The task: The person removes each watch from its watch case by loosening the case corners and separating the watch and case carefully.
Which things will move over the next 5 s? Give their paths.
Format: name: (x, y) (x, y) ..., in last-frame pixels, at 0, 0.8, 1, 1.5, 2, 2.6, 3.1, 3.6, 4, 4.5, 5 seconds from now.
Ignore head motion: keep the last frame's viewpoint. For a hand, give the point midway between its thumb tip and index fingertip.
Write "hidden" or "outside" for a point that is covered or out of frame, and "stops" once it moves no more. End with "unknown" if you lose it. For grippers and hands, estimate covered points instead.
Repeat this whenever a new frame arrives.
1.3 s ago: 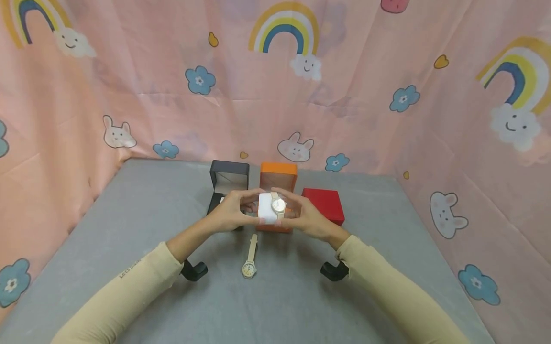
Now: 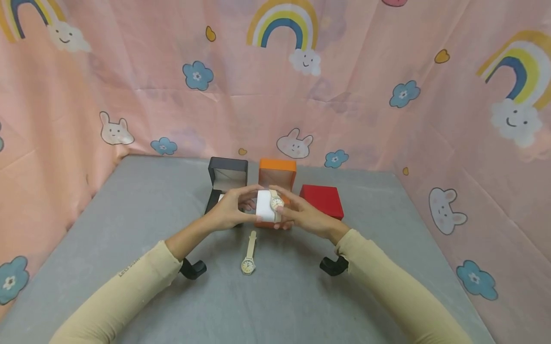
round-faced cream watch: (276, 204) (281, 205) (282, 205) (287, 205) (288, 212) (292, 217) (292, 225) (294, 232) (297, 235) (297, 247) (293, 257)
right hand: (279, 198) (283, 199) (284, 198) (289, 197) (291, 203) (295, 209) (297, 216) (298, 224) (301, 226) (302, 237) (299, 246)

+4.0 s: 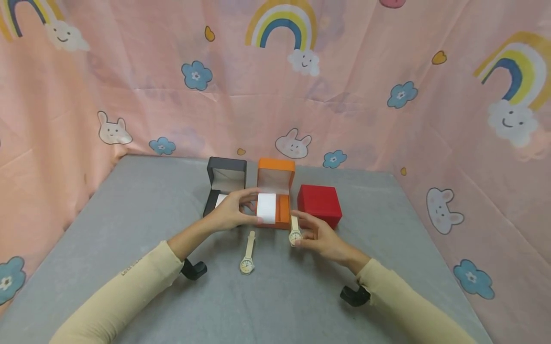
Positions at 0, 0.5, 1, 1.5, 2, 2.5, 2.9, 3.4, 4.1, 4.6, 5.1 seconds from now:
round-faced cream watch: (295, 235) (296, 247) (292, 257) (290, 261) stops
right hand: (300, 226) (301, 236) (298, 246) (294, 252) (294, 255) (294, 253) (296, 251) (301, 246) (304, 238) (309, 237) (309, 238)

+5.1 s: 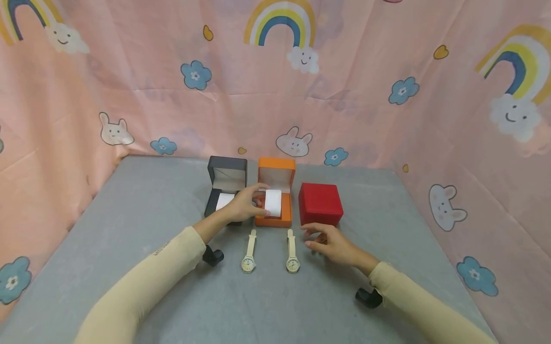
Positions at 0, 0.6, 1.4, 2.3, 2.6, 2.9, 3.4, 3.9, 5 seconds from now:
left hand: (278, 200) (280, 200) (282, 203) (281, 205) (281, 203) (283, 201) (290, 202) (298, 200) (308, 199)
right hand: (310, 236) (310, 238) (310, 243) (310, 239) (314, 239) (318, 238) (330, 234) (340, 227) (353, 222)

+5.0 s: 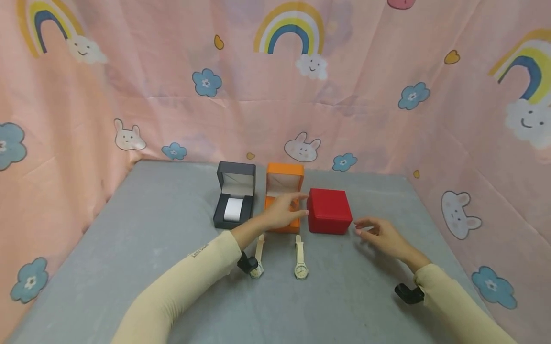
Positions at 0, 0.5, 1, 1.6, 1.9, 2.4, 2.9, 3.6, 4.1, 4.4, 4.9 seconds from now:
left hand: (316, 204) (320, 205) (327, 202) (329, 204) (330, 202) (329, 207) (329, 207) (330, 205) (330, 203) (330, 202) (331, 198)
right hand: (362, 228) (361, 228) (357, 224) (353, 220) (351, 217) (346, 221) stops

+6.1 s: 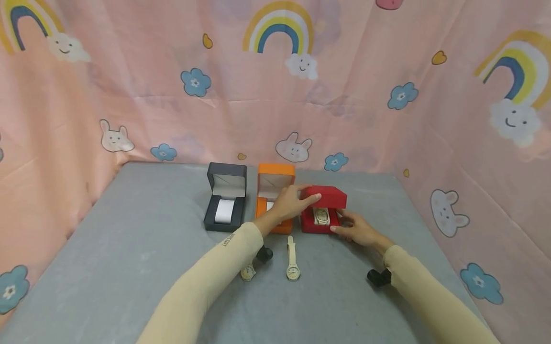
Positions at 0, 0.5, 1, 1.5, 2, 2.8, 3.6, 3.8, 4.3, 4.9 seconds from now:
left hand: (323, 190) (323, 186) (322, 179) (320, 185) (320, 179) (313, 170) (315, 179) (316, 181) (318, 196) (326, 211)

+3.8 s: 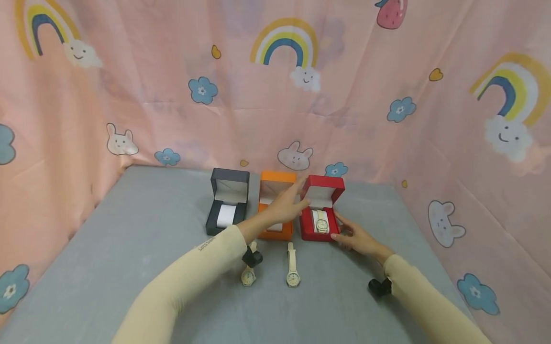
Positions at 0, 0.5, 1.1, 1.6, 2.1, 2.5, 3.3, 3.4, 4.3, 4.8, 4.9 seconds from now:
left hand: (317, 188) (319, 203) (326, 217) stops

